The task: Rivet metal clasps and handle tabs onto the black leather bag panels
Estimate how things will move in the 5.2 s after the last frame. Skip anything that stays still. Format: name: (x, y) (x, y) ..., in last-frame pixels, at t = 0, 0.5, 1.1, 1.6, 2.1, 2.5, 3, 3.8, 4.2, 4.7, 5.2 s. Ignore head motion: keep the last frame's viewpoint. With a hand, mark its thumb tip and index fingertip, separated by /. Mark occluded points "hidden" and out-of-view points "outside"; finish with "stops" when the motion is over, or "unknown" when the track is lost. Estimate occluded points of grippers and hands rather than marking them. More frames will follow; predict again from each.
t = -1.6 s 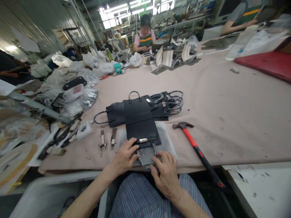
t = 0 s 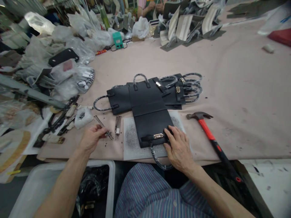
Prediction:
red and black claw hammer: (213, 142) (213, 142) (213, 142) (213, 142) (213, 142) (213, 142) (213, 142) (213, 142) (213, 142) (211, 140) (209, 147)
metal punch with crossbar and prongs: (103, 127) (129, 139) (128, 140) (131, 141) (133, 140) (133, 143) (131, 145) (136, 138) (141, 136) (144, 134) (144, 132)
left hand: (110, 128)/(107, 129) (136, 142)/(134, 138) (138, 141)/(136, 139) (140, 141)/(140, 139) (141, 140)/(140, 139) (141, 141)/(140, 141) (139, 142)/(139, 141) (142, 138)/(143, 137) (144, 138)/(146, 137) stops
right hand: (167, 143)/(165, 130) (166, 143)/(164, 129) (165, 143)/(164, 129) (165, 143)/(165, 130) (165, 142)/(165, 129) (165, 143)/(165, 129) (165, 142)/(165, 129) (165, 142)/(165, 129) (165, 143)/(164, 129) (209, 140)/(211, 142) (196, 147)/(200, 155)

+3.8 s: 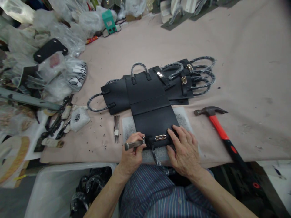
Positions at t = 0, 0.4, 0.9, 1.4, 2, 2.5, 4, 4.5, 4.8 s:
red and black claw hammer: (227, 142) (227, 142) (224, 140) (238, 179) outside (215, 148) (226, 144) stops
metal punch with crossbar and prongs: (135, 144) (140, 141) (144, 138) (144, 136) (143, 138) (142, 138) (133, 142) (160, 133) (156, 132)
left hand: (143, 142)/(143, 142) (145, 143)/(146, 142) (146, 143)/(148, 142) (145, 143)/(147, 143) (145, 144)/(148, 143) (145, 144)/(146, 145) (146, 143)/(145, 139) (171, 134)/(170, 130) (167, 134)/(166, 131)
right hand: (169, 145)/(168, 130) (169, 146)/(168, 131) (222, 140)/(224, 142) (217, 181)/(221, 184) unknown

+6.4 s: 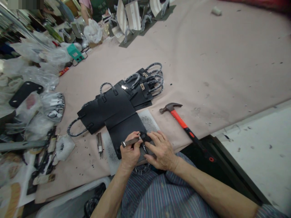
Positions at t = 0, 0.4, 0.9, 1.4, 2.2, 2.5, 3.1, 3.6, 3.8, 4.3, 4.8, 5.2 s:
metal punch with crossbar and prongs: (131, 142) (130, 140) (129, 140) (132, 145) (130, 144) (130, 144) (135, 146) (132, 144) (132, 145) (132, 144) (134, 141) (137, 139)
right hand: (145, 156)/(144, 143) (146, 155)/(145, 144) (146, 155)/(145, 144) (146, 155)/(145, 144) (146, 154)/(146, 144) (146, 154)/(146, 145) (146, 154)/(145, 144) (146, 154)/(145, 145) (146, 154)/(145, 145) (146, 154)/(145, 144) (146, 153)/(145, 145) (177, 130)/(178, 123)

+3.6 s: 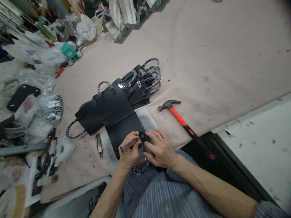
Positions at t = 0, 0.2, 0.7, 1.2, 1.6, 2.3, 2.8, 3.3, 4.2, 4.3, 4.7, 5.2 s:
red and black claw hammer: (186, 127) (186, 127) (186, 127) (186, 127) (185, 127) (192, 147) (184, 147) (189, 125) (184, 121) stops
metal punch with crossbar and prongs: (130, 145) (130, 146) (130, 144) (133, 141) (136, 138) (138, 133) (139, 135) (138, 134) (110, 131) (101, 133) (87, 153) (86, 156)
left hand: (138, 140)/(139, 139) (138, 141)/(139, 140) (137, 140)/(139, 139) (138, 139)/(139, 137) (139, 139)/(140, 137) (139, 139)/(141, 137) (140, 140)/(142, 138) (139, 140)/(141, 137) (117, 133)/(120, 131) (109, 136)/(111, 133) (86, 161)/(87, 164) (124, 150)/(126, 150)
right hand: (144, 154)/(144, 144) (144, 154)/(144, 144) (145, 154)/(143, 144) (144, 153)/(143, 145) (175, 128)/(176, 121) (163, 159)/(174, 159) (158, 162)/(173, 166) (166, 132)/(177, 140) (146, 143)/(138, 132) (145, 143)/(138, 132) (140, 141)/(137, 138) (135, 142)/(135, 142)

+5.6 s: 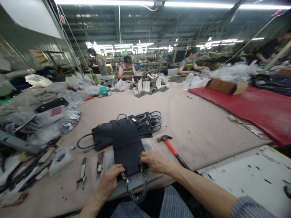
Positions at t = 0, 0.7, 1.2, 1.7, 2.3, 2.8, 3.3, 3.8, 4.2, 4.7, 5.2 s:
red and black claw hammer: (177, 156) (177, 156) (177, 156) (177, 156) (177, 156) (177, 156) (177, 156) (177, 156) (177, 156) (177, 156) (159, 153)
flat steel pronged punch: (99, 164) (99, 164) (99, 164) (100, 158) (101, 159) (119, 158) (121, 160) (123, 162) (128, 160) (128, 158) (130, 158)
left hand: (115, 172)/(126, 170) (120, 177)/(127, 173) (108, 173)/(114, 164) (104, 164)/(100, 168) (107, 160)/(104, 162) (127, 158)/(125, 156) (128, 160)/(126, 158) (130, 161)/(130, 159) (133, 161)/(134, 159) stops
right hand: (146, 160)/(141, 163) (147, 168)/(140, 167) (148, 166)/(140, 158) (149, 162)/(142, 155) (149, 162)/(143, 155) (149, 162)/(143, 155) (149, 162)/(143, 155) (149, 162)/(143, 155) (151, 160)/(146, 153) (172, 157)/(175, 156) (152, 152)/(157, 157)

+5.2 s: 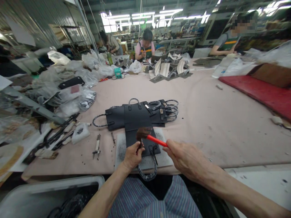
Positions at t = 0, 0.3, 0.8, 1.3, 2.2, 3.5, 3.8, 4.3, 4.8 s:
red and black claw hammer: (175, 148) (182, 145) (183, 146) (185, 151) (185, 151) (187, 154) (189, 155) (183, 140) (184, 140)
flat steel pronged punch: (140, 144) (141, 142) (141, 143) (142, 142) (132, 141) (142, 143) (143, 142) stops
left hand: (142, 148)/(144, 147) (142, 148)/(144, 147) (143, 148)/(144, 147) (144, 148)/(145, 143) (139, 144)/(138, 142) (145, 147)/(147, 145) stops
right hand: (168, 145)/(172, 151) (172, 140)/(175, 148) (171, 144)/(177, 151) (166, 145)/(166, 137) (151, 153)/(149, 142) (182, 150)/(183, 146) (179, 149)/(181, 151) (171, 141)/(177, 147) (176, 139)/(182, 147)

